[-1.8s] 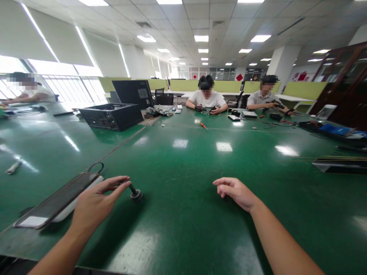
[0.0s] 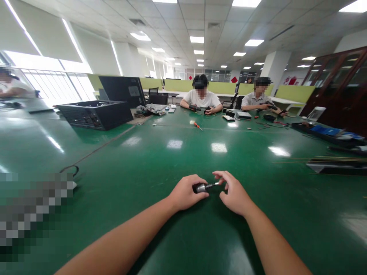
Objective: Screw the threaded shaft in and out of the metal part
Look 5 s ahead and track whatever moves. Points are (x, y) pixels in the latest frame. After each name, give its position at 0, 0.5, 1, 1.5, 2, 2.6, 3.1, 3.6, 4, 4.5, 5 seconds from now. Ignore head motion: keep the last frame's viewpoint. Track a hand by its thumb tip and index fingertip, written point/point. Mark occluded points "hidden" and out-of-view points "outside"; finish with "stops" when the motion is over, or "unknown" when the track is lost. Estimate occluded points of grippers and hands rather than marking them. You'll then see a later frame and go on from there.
metal cylindrical part with black threaded shaft: (204, 187) (206, 188) (205, 189) (205, 189) (204, 189) (204, 188) (201, 183) (128, 191) (102, 214) stops
left hand: (209, 195)/(209, 186) (206, 196)/(207, 187) (205, 196)/(206, 188) (205, 196)/(206, 187) (205, 195)/(207, 187) (205, 196)/(206, 187) (205, 189)/(204, 181) (136, 196)/(135, 187) (115, 216)/(110, 196) (215, 216)/(219, 210) (91, 198)/(89, 192)
right hand: (225, 194)/(213, 175) (211, 195)/(207, 188) (211, 194)/(207, 192) (211, 194)/(209, 193) (213, 194)/(211, 195) (215, 193)/(216, 194) (224, 180)/(225, 187) unknown

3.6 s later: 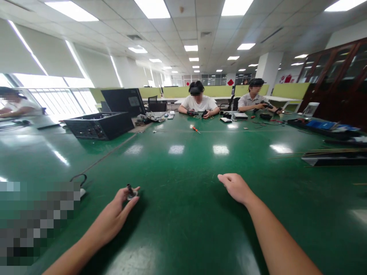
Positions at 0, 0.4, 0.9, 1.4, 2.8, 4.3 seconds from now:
metal cylindrical part with black threaded shaft: (131, 193) (109, 215) (109, 215) (109, 215) (95, 216) (200, 190)
left hand: (139, 198)/(138, 191) (121, 216)/(116, 198) (209, 209)/(213, 204) (99, 201)/(97, 196) (119, 213)/(115, 200) (201, 198)/(201, 189)

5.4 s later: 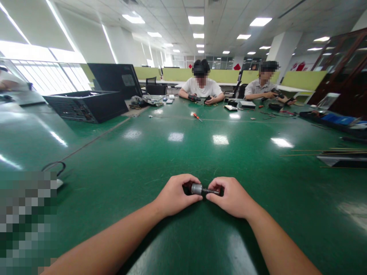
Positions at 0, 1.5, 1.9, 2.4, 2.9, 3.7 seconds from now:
right hand: (209, 196)/(209, 195) (209, 196)/(209, 195) (209, 197)/(209, 195) (209, 197)/(209, 196) (209, 197)/(210, 196) (216, 187)/(216, 187)

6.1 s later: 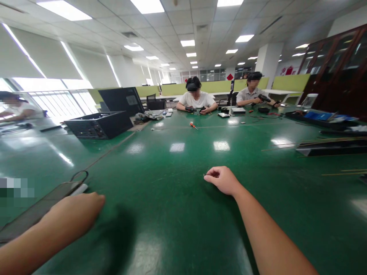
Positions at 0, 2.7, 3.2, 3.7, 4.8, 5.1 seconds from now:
metal cylindrical part with black threaded shaft: hidden hidden (173, 173) (193, 180) (195, 184) (195, 183)
right hand: (204, 178)/(206, 179) (198, 201)/(192, 192) (199, 184)/(197, 175) (200, 190)/(198, 180) (200, 186)/(198, 186) (201, 186)/(199, 186)

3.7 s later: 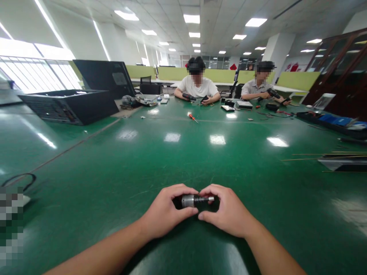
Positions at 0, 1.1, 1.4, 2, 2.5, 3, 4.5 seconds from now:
metal cylindrical part with black threaded shaft: (192, 201) (192, 211) (193, 211) stops
left hand: (196, 211)/(198, 198) (199, 216)/(203, 204) (200, 217)/(203, 204) (199, 217)/(203, 205) (198, 219)/(204, 207) stops
right hand: (201, 217)/(199, 200) (202, 212)/(200, 211) (203, 212)/(201, 211) (203, 213)/(201, 212) stops

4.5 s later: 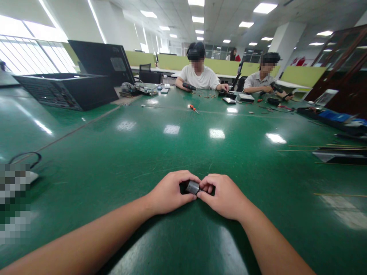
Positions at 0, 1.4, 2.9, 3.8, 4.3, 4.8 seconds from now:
metal cylindrical part with black threaded shaft: (194, 188) (195, 185) (60, 210) (54, 219) stops
left hand: (194, 197)/(202, 186) (197, 194)/(199, 184) (71, 218)/(75, 202) (203, 236)/(218, 235) (31, 199)/(37, 191) (28, 208)/(33, 200)
right hand: (200, 195)/(200, 194) (202, 192)/(201, 191) (207, 188)/(206, 188) (206, 249)/(200, 230) (200, 242)/(185, 212) (197, 241)/(184, 210)

